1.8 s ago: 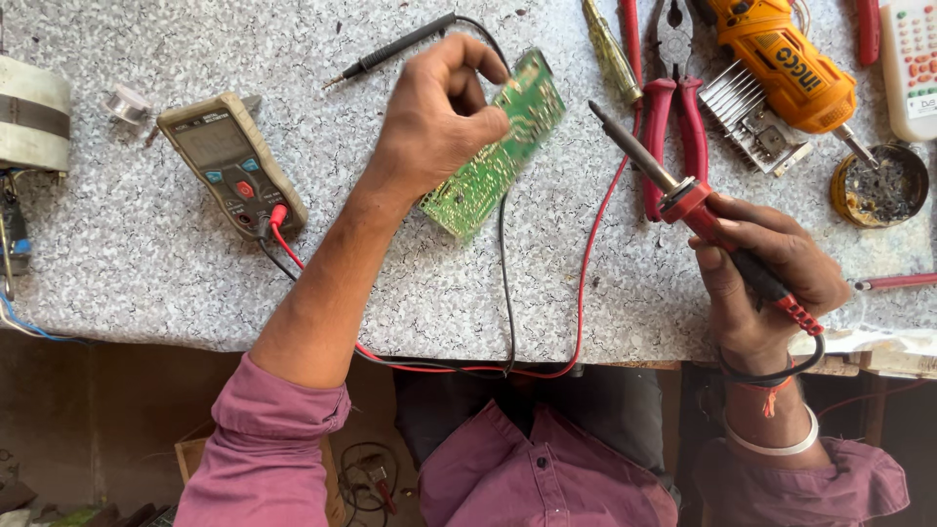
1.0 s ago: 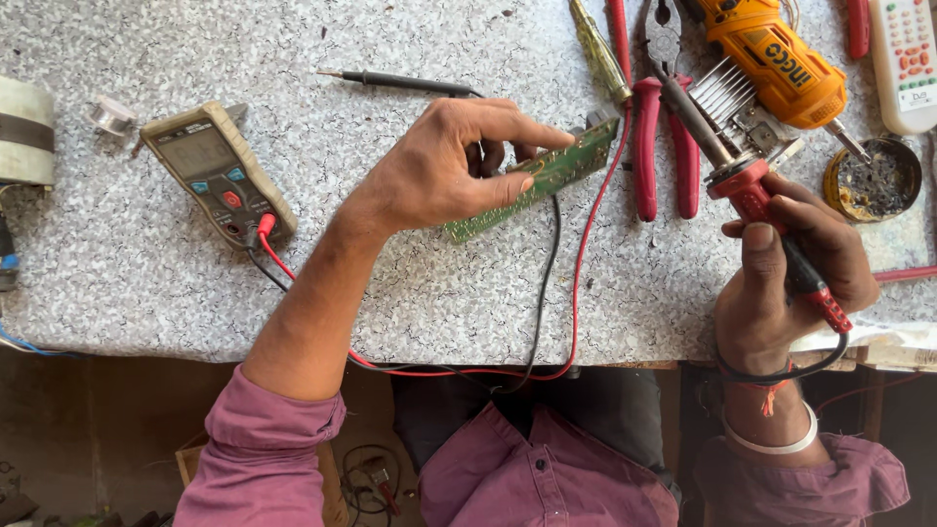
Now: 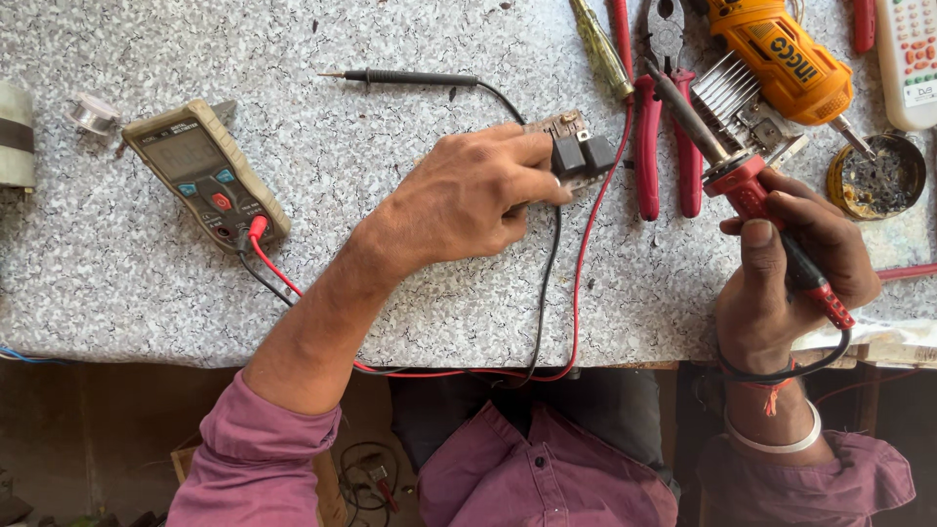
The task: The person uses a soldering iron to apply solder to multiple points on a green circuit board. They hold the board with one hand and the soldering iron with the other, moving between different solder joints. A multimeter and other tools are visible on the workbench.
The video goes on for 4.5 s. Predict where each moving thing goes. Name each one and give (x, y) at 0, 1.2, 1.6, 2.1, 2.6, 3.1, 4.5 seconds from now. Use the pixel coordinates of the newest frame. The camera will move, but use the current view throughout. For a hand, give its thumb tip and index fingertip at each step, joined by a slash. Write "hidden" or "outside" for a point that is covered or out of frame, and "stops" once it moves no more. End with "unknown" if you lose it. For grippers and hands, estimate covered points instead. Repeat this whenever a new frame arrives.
green circuit board: (542, 164) (503, 170) (500, 169) (503, 169) (505, 171) (504, 175) (497, 184)
red-handled soldering iron: (735, 176) (685, 201) (663, 210) (646, 224) (631, 251) (666, 218) (656, 226)
left hand: (525, 203)/(561, 196) (495, 136)/(538, 108) (500, 136)/(527, 115) (502, 133)/(531, 104) (504, 130)/(536, 104) (505, 135)/(536, 111) (495, 150)/(535, 123)
right hand: (759, 229)/(782, 201) (713, 247)/(730, 219) (681, 249)/(701, 225) (675, 258)/(690, 236) (666, 280)/(676, 253) (695, 250)/(710, 229) (700, 263)/(700, 241)

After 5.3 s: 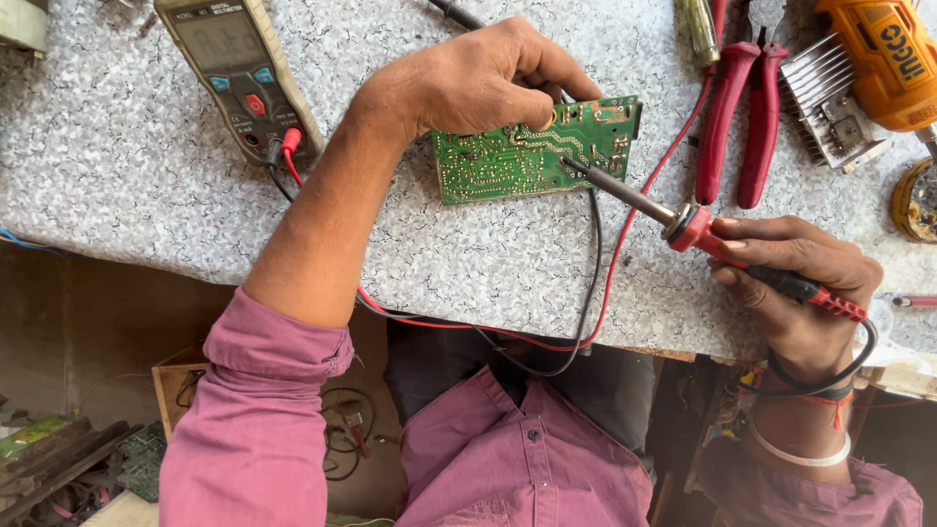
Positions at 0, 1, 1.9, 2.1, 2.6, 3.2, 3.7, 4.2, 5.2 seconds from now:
red-handled soldering iron: (688, 228) (690, 228) (679, 233) (666, 231) (688, 229) (687, 229) (689, 234) (686, 225) (683, 234)
right hand: (716, 273)/(732, 245) (717, 273)/(733, 242) (701, 278)/(712, 253) (694, 277)/(705, 252) (715, 273)/(729, 246) (714, 276)/(727, 245) (714, 278)/(727, 250) (722, 273)/(725, 249) (715, 282)/(721, 262)

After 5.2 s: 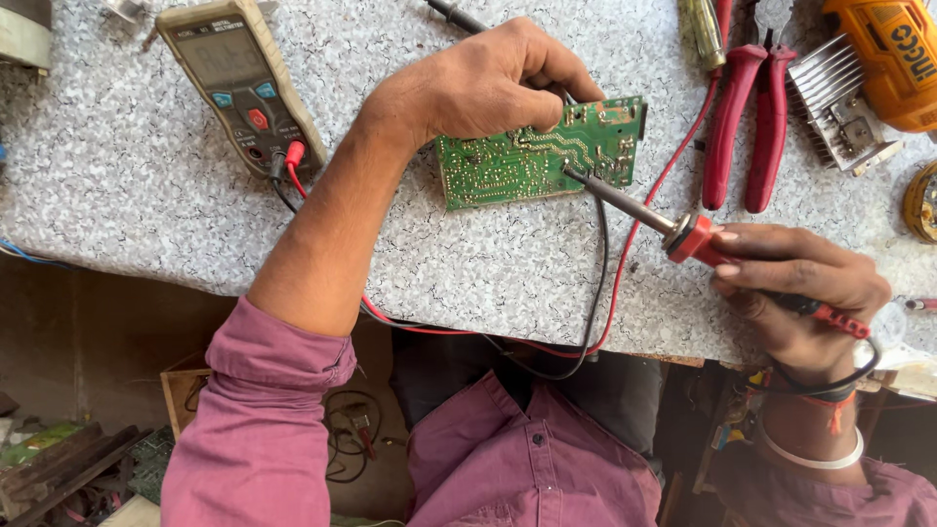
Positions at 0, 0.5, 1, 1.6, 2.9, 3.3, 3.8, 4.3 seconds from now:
red-handled soldering iron: (691, 239) (667, 248) (669, 244) (703, 227) (701, 232) (710, 235) (701, 239) (699, 238)
left hand: (550, 118)/(592, 103) (546, 102)/(583, 93) (549, 94)/(584, 81) (547, 111)/(594, 93) (548, 137)/(601, 100) (547, 146)/(603, 107) (544, 152)/(603, 119) (546, 149)/(603, 115)
right hand: (724, 287)/(729, 267) (683, 288)/(682, 292) (687, 280)/(686, 288) (745, 261)/(755, 245) (741, 268)/(751, 252) (745, 270)/(755, 257) (735, 276)/(746, 261) (731, 275)/(745, 260)

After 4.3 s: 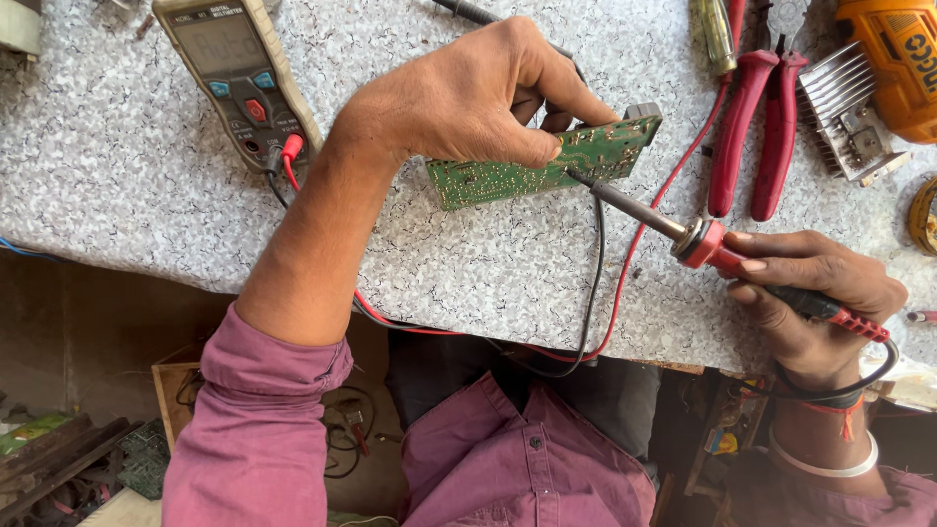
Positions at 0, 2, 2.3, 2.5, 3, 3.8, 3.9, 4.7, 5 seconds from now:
green circuit board: (542, 161) (550, 137) (560, 115) (559, 113) (575, 98) (589, 77) (579, 83) (583, 129) (590, 131)
red-handled soldering iron: (701, 244) (741, 209) (781, 194) (779, 193) (794, 186) (797, 188) (797, 188) (743, 216) (744, 214)
left hand: (551, 152)/(609, 119) (564, 109)/(588, 32) (541, 175)/(581, 16) (525, 152)/(592, 22) (537, 94)/(535, 72) (559, 86)/(546, 43) (555, 94)/(545, 61) (550, 175)/(594, 72) (558, 187)/(598, 78)
right hand: (733, 283)/(747, 268) (768, 257)/(782, 244) (802, 246)/(820, 231) (807, 245)/(825, 230) (828, 242)/(844, 227) (835, 244)/(845, 229) (836, 243)/(845, 228) (781, 266)/(788, 245) (781, 259)/(790, 242)

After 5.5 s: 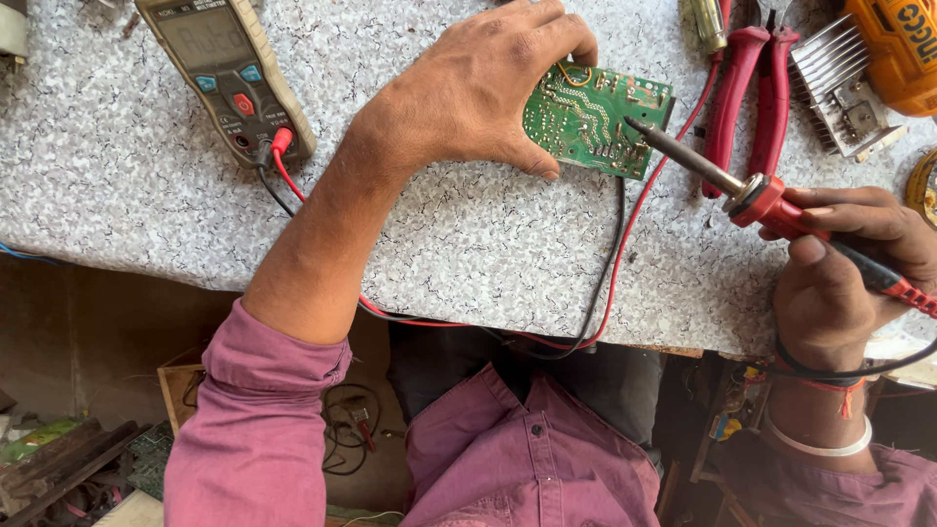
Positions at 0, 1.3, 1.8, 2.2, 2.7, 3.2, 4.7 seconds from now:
green circuit board: (580, 114) (588, 99) (591, 96) (601, 92) stops
left hand: (552, 174)/(581, 61) (566, 140)/(591, 47) (570, 140)/(597, 46) (572, 139)/(612, 36) (573, 139)/(609, 34) (574, 138)/(610, 30) (572, 135)/(600, 33)
right hand: (812, 239)/(818, 223) (787, 250)/(795, 232) (784, 251)/(797, 236) (795, 241)/(802, 230) (804, 237)/(802, 233) (797, 240)/(801, 232) (755, 249)/(773, 236)

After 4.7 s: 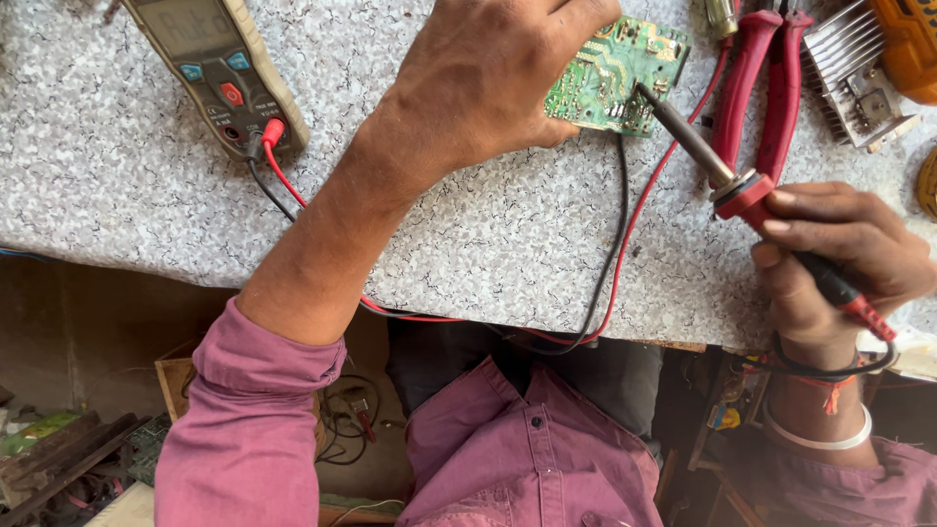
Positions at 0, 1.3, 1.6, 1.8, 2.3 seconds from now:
green circuit board: (599, 75) hidden (586, 76) (581, 85) (579, 89)
red-handled soldering iron: (745, 196) (752, 177) stops
right hand: (759, 240)/(779, 227) (783, 228)/(796, 213) (791, 231)/(801, 211) (793, 229)/(797, 209) (793, 219)/(799, 199)

